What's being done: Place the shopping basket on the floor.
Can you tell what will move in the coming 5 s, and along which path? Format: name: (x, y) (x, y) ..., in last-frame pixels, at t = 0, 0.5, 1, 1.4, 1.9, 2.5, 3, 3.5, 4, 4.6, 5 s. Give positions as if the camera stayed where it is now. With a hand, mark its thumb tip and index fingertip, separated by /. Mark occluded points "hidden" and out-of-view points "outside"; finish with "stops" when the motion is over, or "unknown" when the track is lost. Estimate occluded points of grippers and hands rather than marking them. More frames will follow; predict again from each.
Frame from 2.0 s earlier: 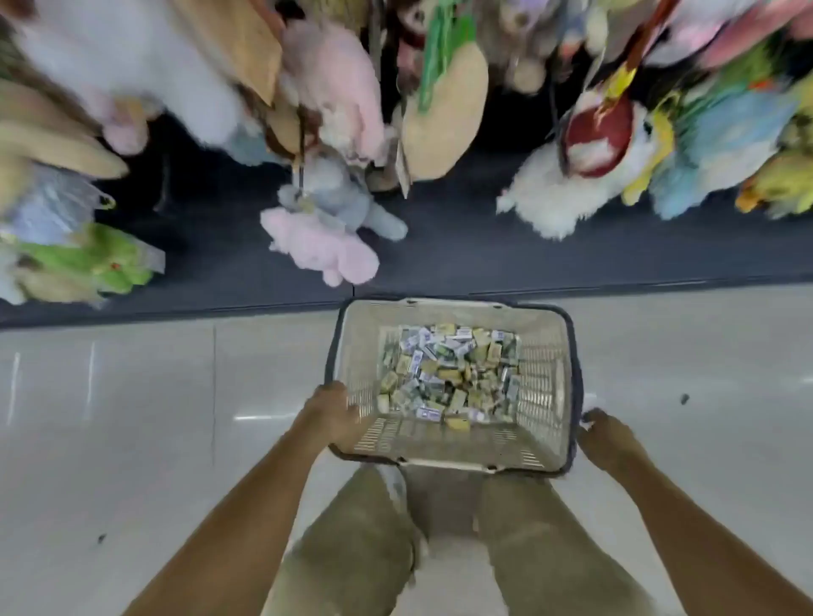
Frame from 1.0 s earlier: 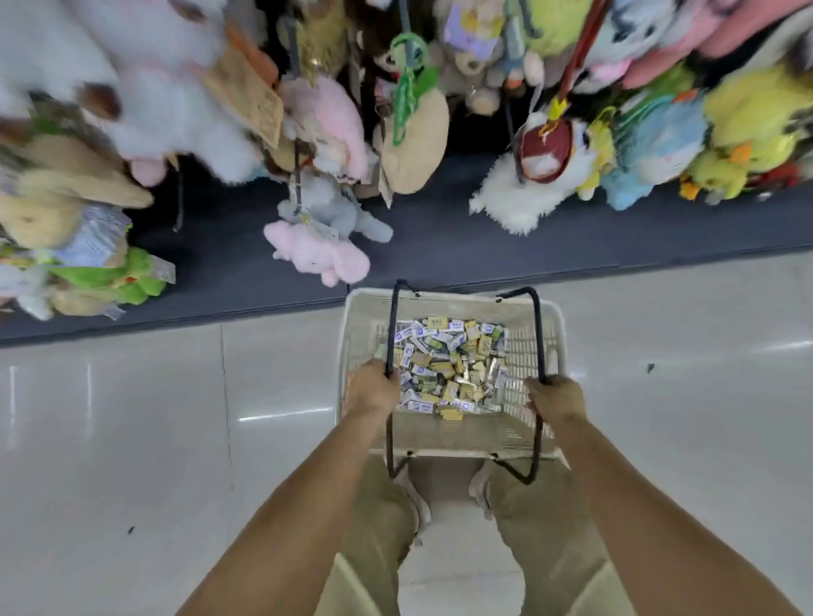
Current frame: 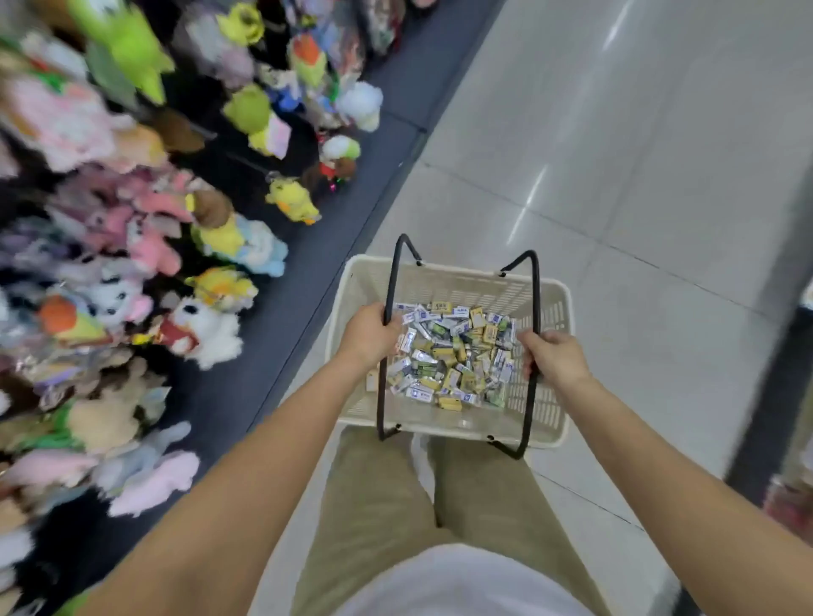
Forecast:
beige shopping basket with black handles: (450, 353) (583, 152) outside outside outside outside outside outside outside outside outside
left hand: (396, 316)/(395, 328) (576, 61)/(575, 61) outside outside outside outside outside outside outside outside outside
right hand: (519, 333)/(529, 346) (685, 115)/(700, 119) outside outside outside outside outside outside outside outside outside

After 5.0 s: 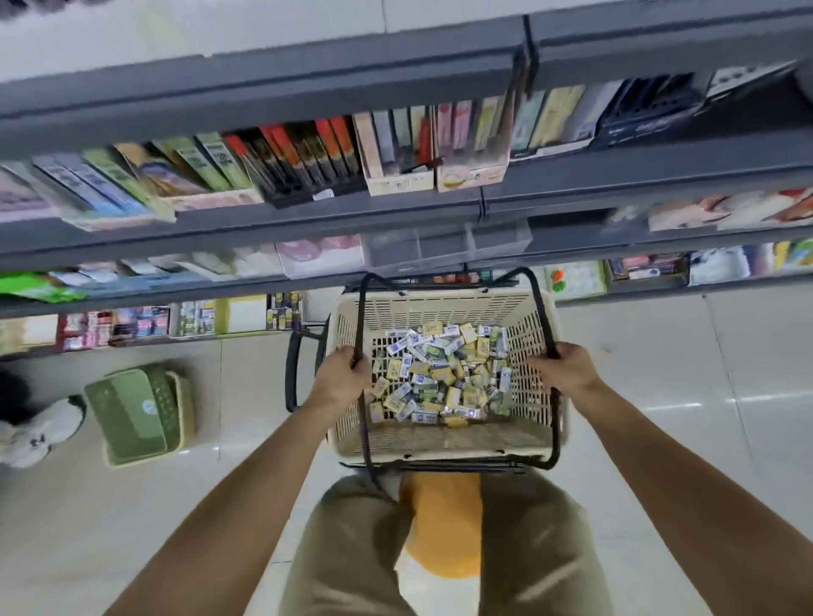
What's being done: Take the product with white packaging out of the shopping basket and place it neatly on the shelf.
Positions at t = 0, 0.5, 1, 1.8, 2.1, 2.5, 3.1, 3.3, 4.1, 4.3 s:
left hand: (362, 359)/(363, 370) (355, 374)/(343, 343) (410, 326)/(401, 304) (405, 349)/(402, 330) (406, 354)/(402, 335) (412, 352)/(412, 337) (373, 310)/(361, 297) (367, 313)/(355, 301) (434, 344)/(423, 345) (442, 348)/(435, 353)
right hand: (524, 357)/(532, 363) (541, 364)/(564, 339) (462, 348)/(457, 333) (450, 346)/(442, 335) (450, 352)/(440, 336) (455, 359)/(451, 347) (450, 356)/(443, 341) (445, 355)/(440, 343) (437, 347)/(438, 348) (441, 346)/(438, 346)

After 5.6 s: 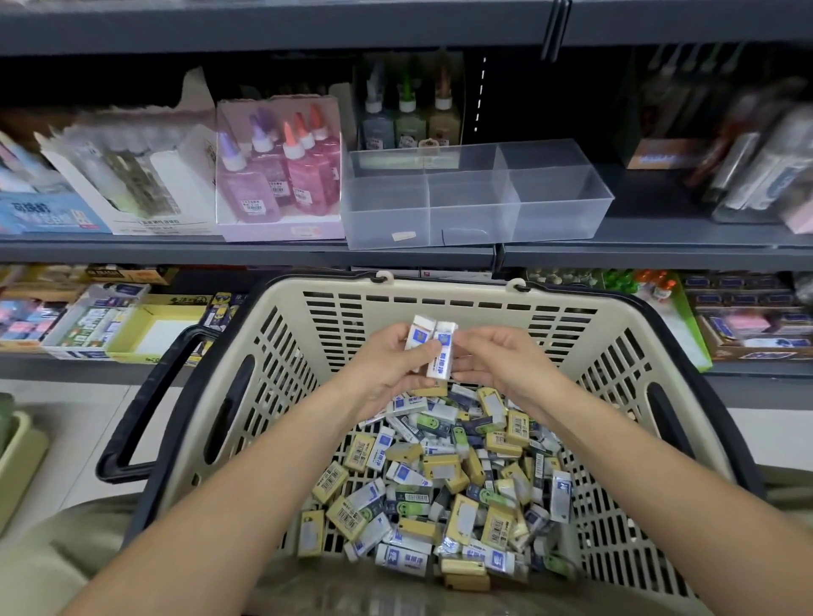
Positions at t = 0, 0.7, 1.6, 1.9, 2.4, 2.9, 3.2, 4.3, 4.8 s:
white eraser with blue label: (442, 351) (372, 335) (362, 256) (325, 198) (322, 201) (332, 197) (345, 193) (346, 200) (347, 201)
white eraser with blue label: (419, 338) (357, 329) (345, 262) (310, 202) (308, 205) (319, 207) (312, 207) (311, 200) (337, 186)
white eraser with blue label: hidden (406, 402) (421, 297) (397, 179) (355, 226) stops
left hand: (440, 344)/(441, 336) (378, 340)/(377, 327) (370, 271)/(366, 265) (331, 208)/(326, 204) (331, 210)/(329, 205) (343, 215)/(343, 213) (336, 206)/(344, 208) (314, 205)/(317, 192) (326, 211)/(336, 196)
right hand: (448, 341)/(436, 342) (420, 390)/(414, 388) (423, 292)/(422, 289) (401, 169)/(395, 170) (358, 227)/(354, 220) (354, 185)/(340, 180) (355, 176)/(345, 176) (354, 192)/(350, 200) (344, 164)/(342, 169)

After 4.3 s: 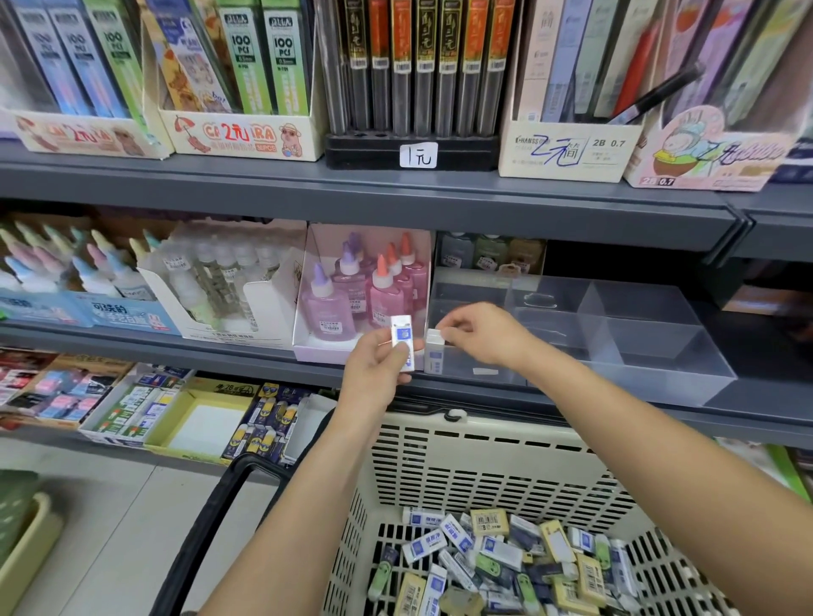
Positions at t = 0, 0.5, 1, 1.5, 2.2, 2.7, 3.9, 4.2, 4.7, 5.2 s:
white eraser with blue label: (403, 343) (436, 337) (437, 332) stops
white eraser with blue label: hidden hidden hidden (465, 547) (461, 535) (456, 534) (412, 526) (419, 531) (451, 530) (422, 536)
white eraser with blue label: hidden hidden hidden hidden hidden hidden hidden (465, 531) (484, 527) (437, 531)
left hand: (402, 345)/(407, 331) (415, 353)/(429, 340) (416, 350)/(423, 338) (460, 449)/(471, 455) (472, 536)/(462, 566) (455, 534)/(463, 538) (418, 519)/(421, 508) (438, 534)/(435, 519) (471, 536)/(476, 522) (438, 526)/(439, 521)
right hand: (441, 328)/(434, 332) (444, 312)/(443, 321) (445, 322)/(439, 325) (525, 451)/(522, 456) (497, 564)/(501, 555) (472, 561)/(466, 563) (454, 552)/(443, 532) (473, 555)/(474, 547) (494, 545)/(504, 541) (487, 522)/(481, 525)

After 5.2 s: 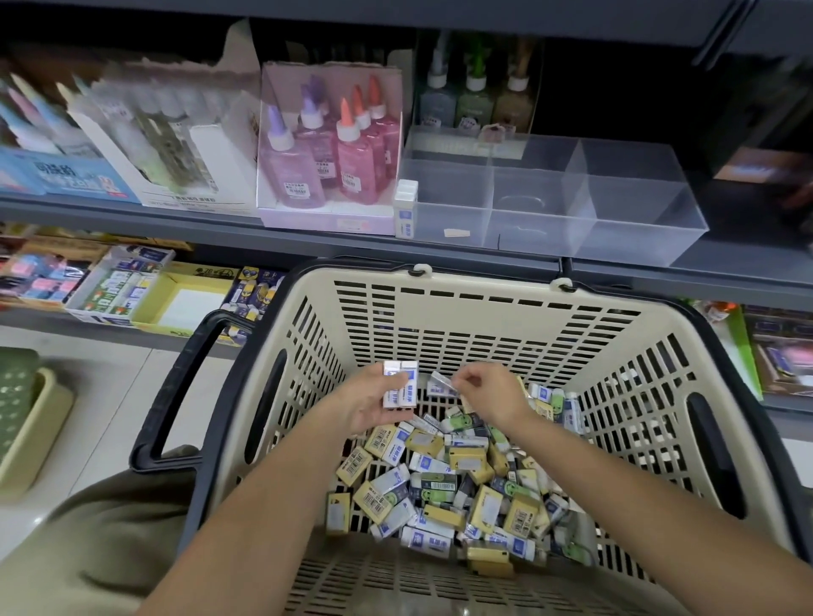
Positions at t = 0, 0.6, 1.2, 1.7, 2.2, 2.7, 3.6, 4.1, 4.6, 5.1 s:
white eraser with blue label: (393, 385) (389, 383) (413, 396) (380, 377) (379, 380) (383, 379) (345, 202) (341, 197) (366, 203) (354, 202)
white eraser with blue label: (408, 384) (406, 383) (430, 400) (395, 383) (394, 384) (399, 379) (369, 197) (363, 196) (380, 213) (369, 206)
white eraser with blue label: (445, 382) (444, 383) (445, 381) (390, 373) (386, 376) (390, 387) (358, 206) (354, 206) (392, 215) (420, 163)
white eraser with blue label: hidden hidden hidden (442, 389) (445, 389) (449, 389) (452, 183) (412, 181) hidden hidden
left hand: (409, 379)/(411, 377) (410, 388)/(410, 378) (441, 371)/(445, 381) (405, 374)/(404, 368) (402, 377)/(401, 370) (407, 374)/(407, 371) (376, 193)/(375, 185) (369, 192)/(366, 187) (394, 210)/(394, 198) (380, 214)/(377, 201)
right hand: (455, 377)/(450, 380) (452, 384)/(452, 385) (458, 381)/(460, 370) (461, 373)/(450, 372) (476, 395)/(465, 388) (464, 376)/(454, 379) (464, 173)/(466, 168) (413, 175)/(406, 178) (400, 182)/(395, 193) (431, 150)/(425, 147)

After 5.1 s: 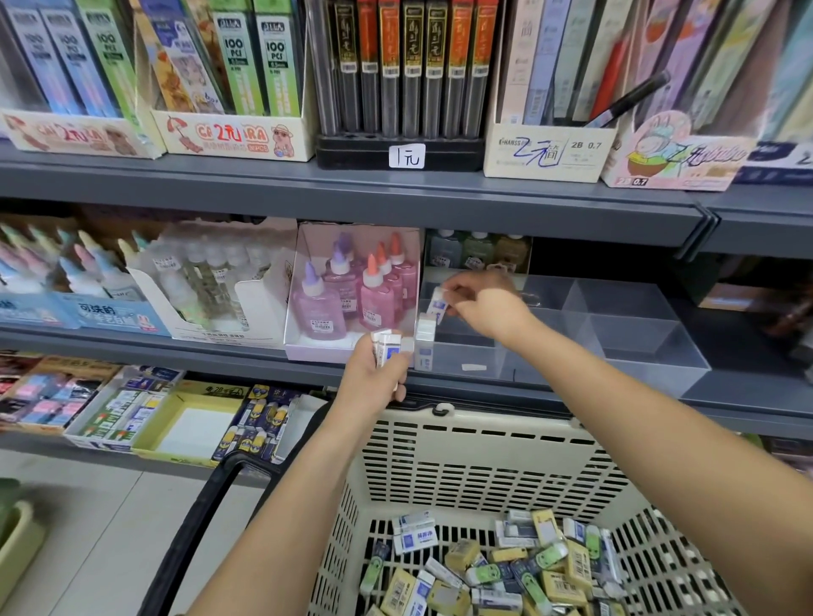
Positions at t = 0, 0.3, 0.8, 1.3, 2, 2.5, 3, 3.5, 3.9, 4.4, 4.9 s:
white eraser with blue label: (381, 348) (391, 349) (398, 347) (401, 348) (392, 339) (406, 343) (457, 327) (442, 354) stops
white eraser with blue label: (393, 348) (400, 355) (418, 351) (432, 340) (428, 306) stops
white eraser with blue label: (417, 539) (417, 539) (417, 539) (417, 539) (417, 539) (417, 539) (417, 539) (417, 539) (417, 539) (419, 537) (401, 525)
left hand: (403, 355)/(400, 343) (407, 355)/(404, 347) (403, 349)/(416, 343) (406, 351)/(412, 342) (394, 346)/(394, 330) (404, 352)/(411, 333) (420, 357)/(416, 330) (414, 374)/(422, 360) (452, 504)/(457, 501) (408, 519)/(412, 526) (399, 503)/(404, 506)
right hand: (446, 293)/(440, 289) (441, 308)/(432, 306) (433, 326)/(424, 331) (450, 315)/(447, 315) (441, 301)/(435, 296) (436, 300)/(423, 301) (457, 310)/(454, 307) (467, 345)/(458, 320) (517, 530)/(510, 530) (509, 584)/(510, 586) (435, 522)/(431, 515)

